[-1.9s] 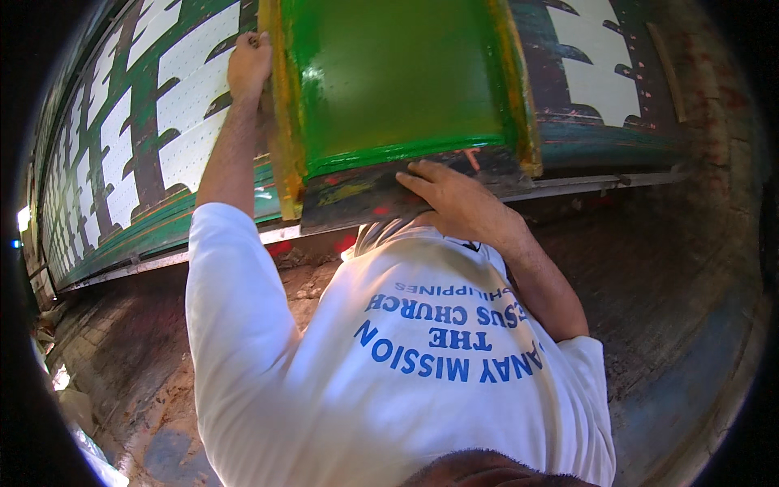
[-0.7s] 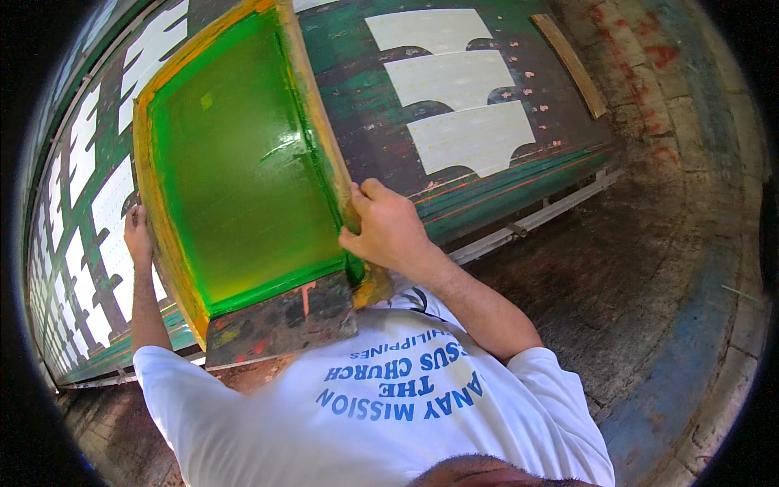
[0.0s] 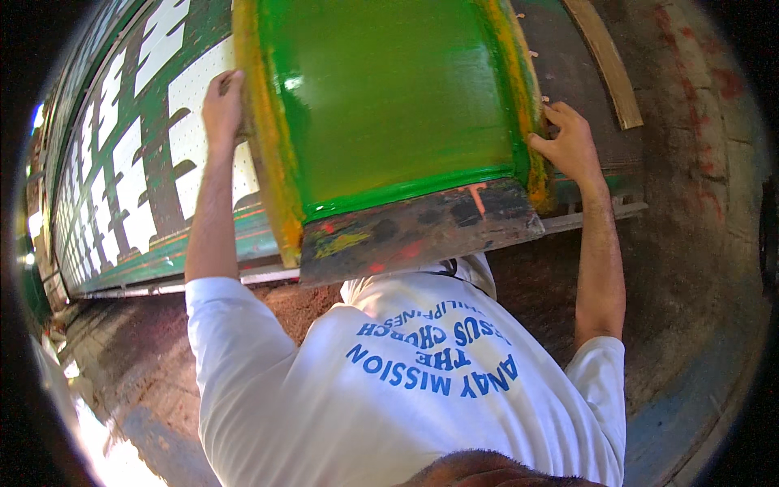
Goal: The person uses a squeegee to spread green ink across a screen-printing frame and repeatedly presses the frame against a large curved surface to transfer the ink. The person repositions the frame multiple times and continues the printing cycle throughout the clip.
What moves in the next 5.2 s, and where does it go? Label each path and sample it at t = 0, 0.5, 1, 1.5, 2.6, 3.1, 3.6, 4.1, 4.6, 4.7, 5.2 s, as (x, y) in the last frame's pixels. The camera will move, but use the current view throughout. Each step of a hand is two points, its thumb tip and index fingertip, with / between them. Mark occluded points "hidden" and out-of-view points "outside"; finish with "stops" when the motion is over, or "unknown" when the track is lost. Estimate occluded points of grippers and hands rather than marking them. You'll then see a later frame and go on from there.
yellow-edged screen-printing frame with green mesh: (389, 91) (437, 103) (455, 116) (415, 112) (418, 107) (421, 116) (415, 102) (399, 91) (406, 94) (402, 86) (398, 84)
dark paint-stained squeegee: (420, 231) (420, 231) (420, 231) (420, 231) (420, 231) (451, 200) (448, 118) outside outside outside outside
left hand: (238, 72)/(231, 73) (296, 64)/(279, 61) (295, 47)/(285, 47) (248, 54)/(234, 56) (272, 57)/(259, 59) (268, 59)/(272, 67) (269, 60)/(278, 63) (265, 70)/(273, 80) (265, 75)/(268, 85) (267, 74)/(267, 85) (272, 72)/(269, 85)
right hand: (532, 132)/(537, 108) (558, 146)/(562, 124) (573, 137)/(581, 114) (537, 135)/(550, 108) (469, 241)/(464, 201) (470, 222)/(443, 196) (450, 139)/(439, 118) outside outside outside outside

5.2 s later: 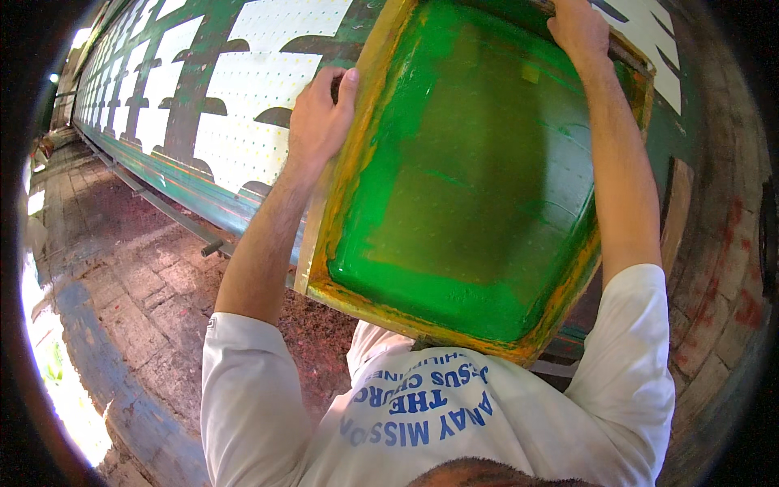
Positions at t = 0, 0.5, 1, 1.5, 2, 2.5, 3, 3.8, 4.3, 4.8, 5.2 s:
yellow-edged screen-printing frame with green mesh: (475, 168) (473, 173) (479, 177) (486, 167) (487, 164) (482, 160) (486, 166) (473, 189) (481, 178) (489, 180) (499, 165)
dark paint-stained squeegee: (554, 12) (508, 57) (451, 261) (461, 252) (538, 63) (557, 28) (528, 74) (463, 254) (422, 277) (405, 281) (405, 281)
left hand: (354, 73)/(345, 79) (334, 57)/(349, 73) (343, 52)/(359, 60) (348, 53)/(363, 57) (339, 71)/(346, 71) (332, 76)/(338, 79) (340, 70)/(347, 71) (366, 58)/(368, 50) (365, 60)/(352, 50) (349, 60)/(335, 52) (344, 65)/(332, 59)
right hand: (557, 19)/(549, 7) (534, 69)/(518, 55) (452, 288)/(451, 278) (467, 297)/(458, 272) (553, 86)/(550, 67) (572, 30)/(568, 30) (553, 93)/(554, 90) (469, 315)/(460, 288) (423, 345)/(423, 323) (546, 294)/(565, 279) (545, 299)/(568, 271)

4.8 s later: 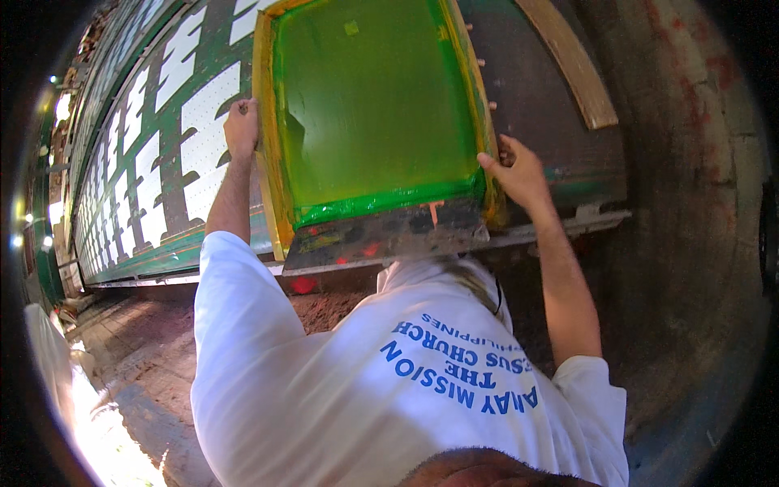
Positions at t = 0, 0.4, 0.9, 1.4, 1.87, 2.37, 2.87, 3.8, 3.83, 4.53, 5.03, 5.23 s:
yellow-edged screen-printing frame with green mesh: (371, 107) (373, 94) (415, 64) (591, 70) (622, 57) outside outside outside outside outside outside outside
left hand: (253, 100)/(246, 103) (254, 106)/(248, 108) (262, 88)/(258, 89) (451, 20)/(420, 23) (510, 4)/outside outside outside outside outside outside outside outside
right hand: (481, 156)/(498, 140) (485, 161)/(491, 129) (536, 142)/(546, 102) (671, 147)/(671, 120) (691, 112)/(686, 93) outside outside outside outside outside outside outside

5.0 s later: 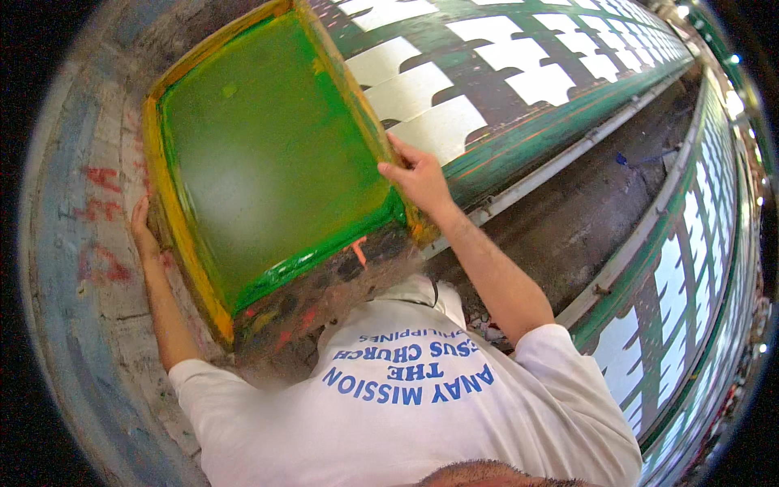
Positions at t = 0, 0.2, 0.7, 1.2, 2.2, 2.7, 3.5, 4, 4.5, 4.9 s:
yellow-edged screen-printing frame with green mesh: (270, 158) (292, 154) (384, 139) (391, 128) (405, 114) (400, 120) (401, 114) (396, 113) (382, 113) (397, 120)
left hand: (143, 199)/(150, 190) (159, 183)/(164, 175) (265, 129)/(256, 130) (295, 133)/(279, 135) (313, 128)/(308, 129) (310, 129)/(310, 130) (276, 77)/(312, 50) (269, 60)/(301, 47) (265, 81)/(266, 80) (171, 86)/(176, 76)
right hand: (381, 168)/(390, 135) (400, 140)/(408, 113) (481, 115)/(483, 94) (498, 125)/(494, 101) (510, 119)/(508, 106) (485, 127)/(489, 102) (323, 158)/(325, 138) (321, 160)/(321, 141) (314, 159)/(317, 144) (368, 218)/(379, 217)

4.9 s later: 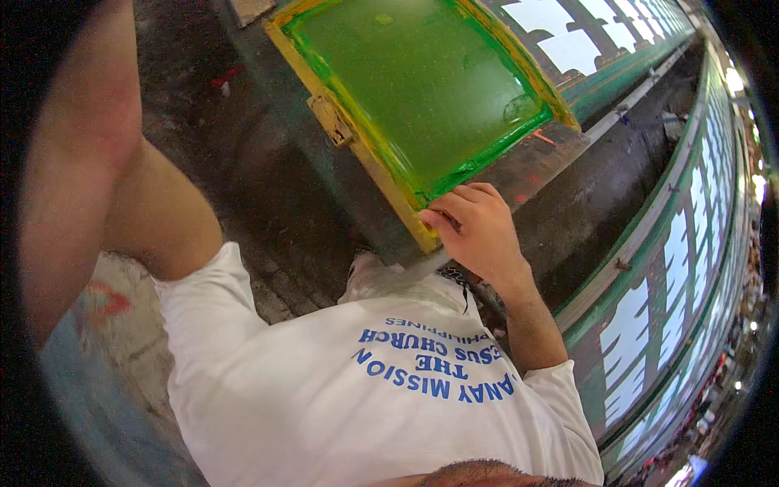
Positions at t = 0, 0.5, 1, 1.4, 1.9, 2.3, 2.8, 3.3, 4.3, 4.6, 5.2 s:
yellow-edged screen-printing frame with green mesh: (420, 88) (420, 88) (420, 88) (420, 88) (420, 88) (431, 99) (436, 112) (438, 109) (428, 93) stops
dark paint-stained squeegee: (517, 177) (517, 177) (517, 177) (517, 177) (517, 177) (517, 177) (508, 173) (503, 163) (419, 55) (370, 10) (373, 2)
left hand: (136, 71)/(141, 56) (91, 189)/(95, 175) (107, 228)/(113, 217) (115, 293)/(122, 279) (120, 177)/(130, 164) (282, 97)/(271, 106) (289, 106)/(276, 112) (303, 94)/(300, 104) (303, 106)/(301, 109) (304, 104)/(303, 114) (310, 102)/(305, 113)
right hand: (425, 214)/(436, 210) (467, 222)/(474, 217) (535, 111)/(538, 108) (537, 69)/(538, 67) (545, 85)/(545, 80) (541, 171)/(530, 155) (524, 174)/(499, 163) (529, 154)/(502, 147) (438, 55)/(419, 48) (380, 8)/(377, 4) outside

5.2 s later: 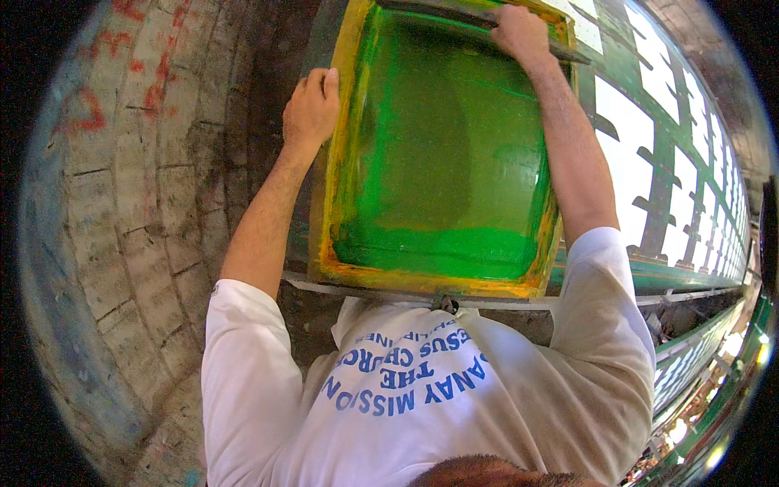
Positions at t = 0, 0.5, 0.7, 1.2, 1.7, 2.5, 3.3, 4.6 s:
yellow-edged screen-printing frame with green mesh: (448, 144) (446, 154) (445, 161) (447, 168) (467, 174) (470, 142) (589, 163) (620, 194)
dark paint-stained squeegee: (487, 22) (480, 65) (477, 85) (446, 243) (439, 272) (438, 277) (438, 277) (572, 274)
left hand: (332, 73)/(326, 76) (334, 73)/(325, 74) (338, 68)/(328, 67) (342, 61)/(329, 60) (325, 63)/(314, 60) (313, 69)/(302, 66) (461, 59)/(438, 49) (547, 108)/(528, 96)
right hand: (498, 26)/(495, 21) (500, 29)/(505, 24) (499, 90)/(502, 85) (476, 261)/(461, 238) (446, 294)/(443, 262) (536, 221)/(549, 202) (625, 235)/(631, 222) (604, 306)/(601, 288)

